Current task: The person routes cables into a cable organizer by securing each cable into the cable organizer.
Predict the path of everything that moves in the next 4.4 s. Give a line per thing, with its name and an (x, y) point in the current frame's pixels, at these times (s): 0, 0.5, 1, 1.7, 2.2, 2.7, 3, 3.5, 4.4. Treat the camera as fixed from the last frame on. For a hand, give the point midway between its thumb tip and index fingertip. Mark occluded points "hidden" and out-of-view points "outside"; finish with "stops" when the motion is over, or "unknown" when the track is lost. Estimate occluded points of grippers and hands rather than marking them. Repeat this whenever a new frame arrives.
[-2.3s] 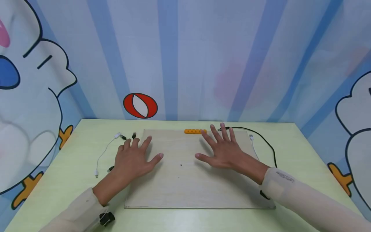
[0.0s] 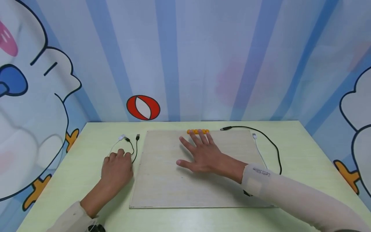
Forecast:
left hand: (132, 159) (131, 161) (130, 164) (127, 166) (124, 168) stops

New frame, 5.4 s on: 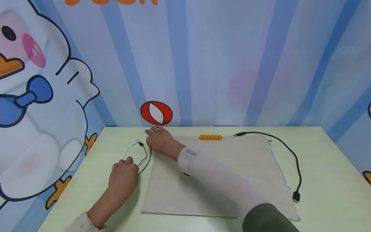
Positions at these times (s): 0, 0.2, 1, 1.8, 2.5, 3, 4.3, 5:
short black USB cable: (149, 160) (149, 161) (148, 160) (147, 159) (149, 159) (152, 160) (163, 159) (171, 158)
left hand: (137, 171) (137, 171) (137, 171) (138, 175) (141, 175) (145, 176) (157, 175) (165, 175)
right hand: (156, 142) (156, 142) (156, 140) (160, 139) (162, 140) (164, 141) (172, 141) (177, 140)

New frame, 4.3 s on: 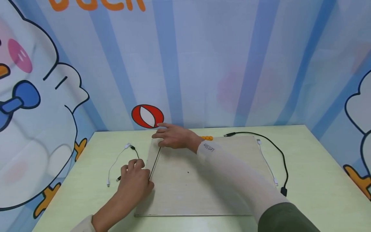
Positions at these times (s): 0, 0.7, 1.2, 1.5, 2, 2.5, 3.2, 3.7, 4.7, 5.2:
short black USB cable: (155, 162) (163, 160) (167, 160) (170, 158) (174, 156) (177, 155) (182, 152) (186, 149) (191, 147) (192, 147)
left hand: (150, 178) (157, 177) (162, 177) (166, 175) (170, 173) (174, 171) (179, 167) (183, 165) (190, 162) (191, 162)
right hand: (164, 143) (169, 143) (173, 142) (175, 140) (178, 139) (181, 138) (187, 136) (189, 132) (192, 132) (194, 132)

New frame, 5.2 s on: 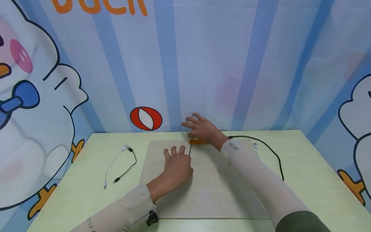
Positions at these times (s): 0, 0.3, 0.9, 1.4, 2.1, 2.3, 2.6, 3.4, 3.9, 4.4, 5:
short black USB cable: (190, 150) (190, 148) (188, 147) (187, 146) (190, 148) (190, 149) (191, 151) (193, 159) stops
left hand: (189, 164) (189, 164) (193, 165) (193, 165) (191, 166) (191, 167) (191, 165) (182, 164) (176, 164) (168, 164) (159, 165)

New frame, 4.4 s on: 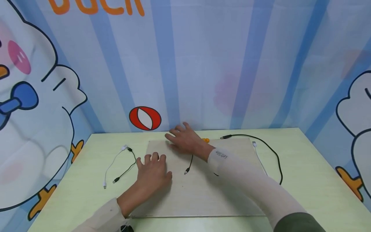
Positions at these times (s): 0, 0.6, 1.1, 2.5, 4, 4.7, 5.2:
left hand: (168, 163) (158, 164) (153, 165) (138, 169) (122, 174) (125, 172) (127, 171)
right hand: (169, 138) (166, 141) (164, 141) (158, 143) (151, 148) (144, 153) (143, 154)

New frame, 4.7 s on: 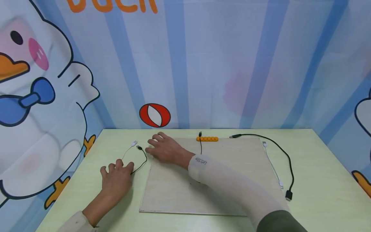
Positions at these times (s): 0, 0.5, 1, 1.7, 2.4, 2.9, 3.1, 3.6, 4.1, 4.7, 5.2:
left hand: (134, 168) (136, 167) (137, 169) (137, 171) (138, 171) (138, 171) (138, 171) (138, 172) (138, 172) (137, 175) (143, 176)
right hand: (153, 149) (151, 151) (150, 152) (151, 150) (151, 149) (150, 148) (152, 149) (150, 146) (153, 147) (157, 144) (160, 143)

